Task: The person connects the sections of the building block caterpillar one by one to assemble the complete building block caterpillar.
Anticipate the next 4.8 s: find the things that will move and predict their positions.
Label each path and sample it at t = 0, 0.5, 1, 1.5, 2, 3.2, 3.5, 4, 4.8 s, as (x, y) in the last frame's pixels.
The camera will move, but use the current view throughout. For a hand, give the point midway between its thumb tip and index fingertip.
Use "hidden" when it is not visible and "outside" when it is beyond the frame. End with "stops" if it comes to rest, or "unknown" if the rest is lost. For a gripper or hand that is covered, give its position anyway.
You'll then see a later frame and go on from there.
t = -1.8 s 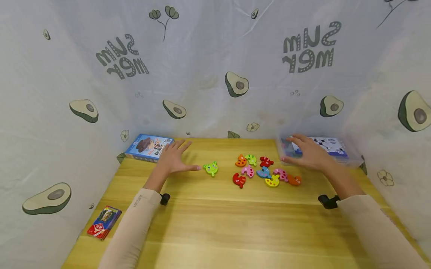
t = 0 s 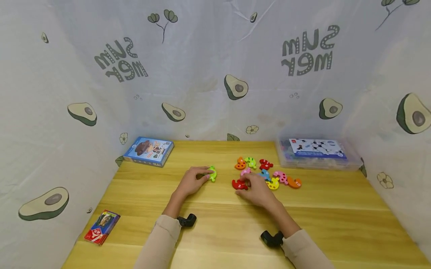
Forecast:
red caterpillar block: (239, 185) (235, 184) (225, 182) (219, 182) (218, 182) stops
orange spotted caterpillar block: (240, 164) (240, 164) (240, 164) (240, 164) (240, 164) (239, 164) (234, 168) (234, 171) (235, 177)
right hand: (246, 187) (242, 186) (231, 184) (225, 183) (224, 184) (248, 169) (243, 173) (239, 171) (240, 179)

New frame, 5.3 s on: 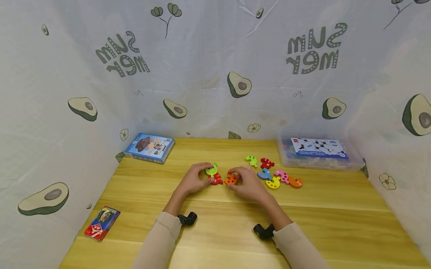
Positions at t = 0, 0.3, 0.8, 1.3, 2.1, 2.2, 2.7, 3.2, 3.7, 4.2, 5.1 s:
orange spotted caterpillar block: (231, 179) (228, 180) (224, 181) (222, 182) stops
pink spotted caterpillar block: (249, 169) (249, 169) (249, 169) (249, 169) (249, 173) (248, 173) (249, 176) (247, 178) (244, 177) (237, 175) (227, 176)
right hand: (235, 181) (232, 182) (228, 183) (228, 184) (250, 176) (252, 176) (255, 179) (254, 180) (250, 180) (243, 178) (232, 178)

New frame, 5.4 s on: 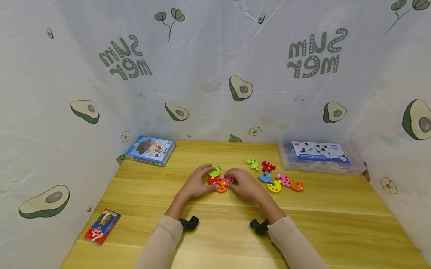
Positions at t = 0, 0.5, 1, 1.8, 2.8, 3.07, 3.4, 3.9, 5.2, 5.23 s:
green caterpillar body block: (253, 164) (253, 164) (253, 165) (250, 167) (242, 170) (237, 173) (233, 175) stops
right hand: (234, 183) (238, 179) (257, 169) (259, 171) (251, 173) (245, 177) (241, 178) (241, 179) (267, 176) (268, 176)

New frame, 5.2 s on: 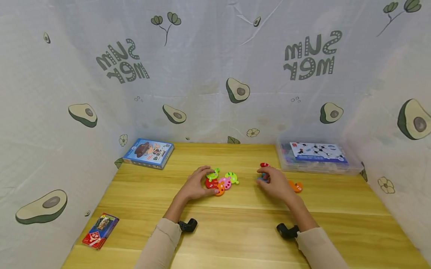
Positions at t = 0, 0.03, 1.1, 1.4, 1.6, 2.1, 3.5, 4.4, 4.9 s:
blue caterpillar block: (264, 177) (264, 177) (263, 181) (262, 181) (261, 181) (255, 179) (239, 181) stops
right hand: (266, 177) (266, 177) (268, 182) (268, 183) (267, 182) (262, 181) (245, 183) (266, 183) (280, 189)

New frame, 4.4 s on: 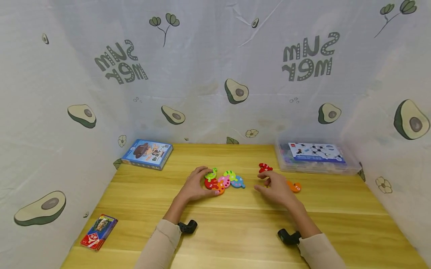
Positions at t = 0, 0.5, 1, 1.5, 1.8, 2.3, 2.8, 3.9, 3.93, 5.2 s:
yellow spotted caterpillar block: hidden (271, 189) (269, 188) (267, 189) (266, 188) (261, 185) (248, 182) (244, 184) stops
right hand: (265, 183) (278, 189) (276, 191) (274, 191) (274, 190) (268, 186) (257, 185) (252, 187) (252, 187) (268, 173)

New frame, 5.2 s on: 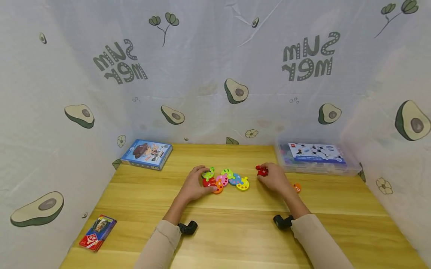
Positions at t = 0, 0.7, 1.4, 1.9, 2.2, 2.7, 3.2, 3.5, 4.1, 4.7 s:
dark red caterpillar block: (262, 170) (260, 172) (253, 174) (248, 176) stops
right hand: (268, 173) (265, 174) (261, 176) (256, 178) (254, 180) (254, 182) (256, 182) (265, 180) (282, 181) (287, 184)

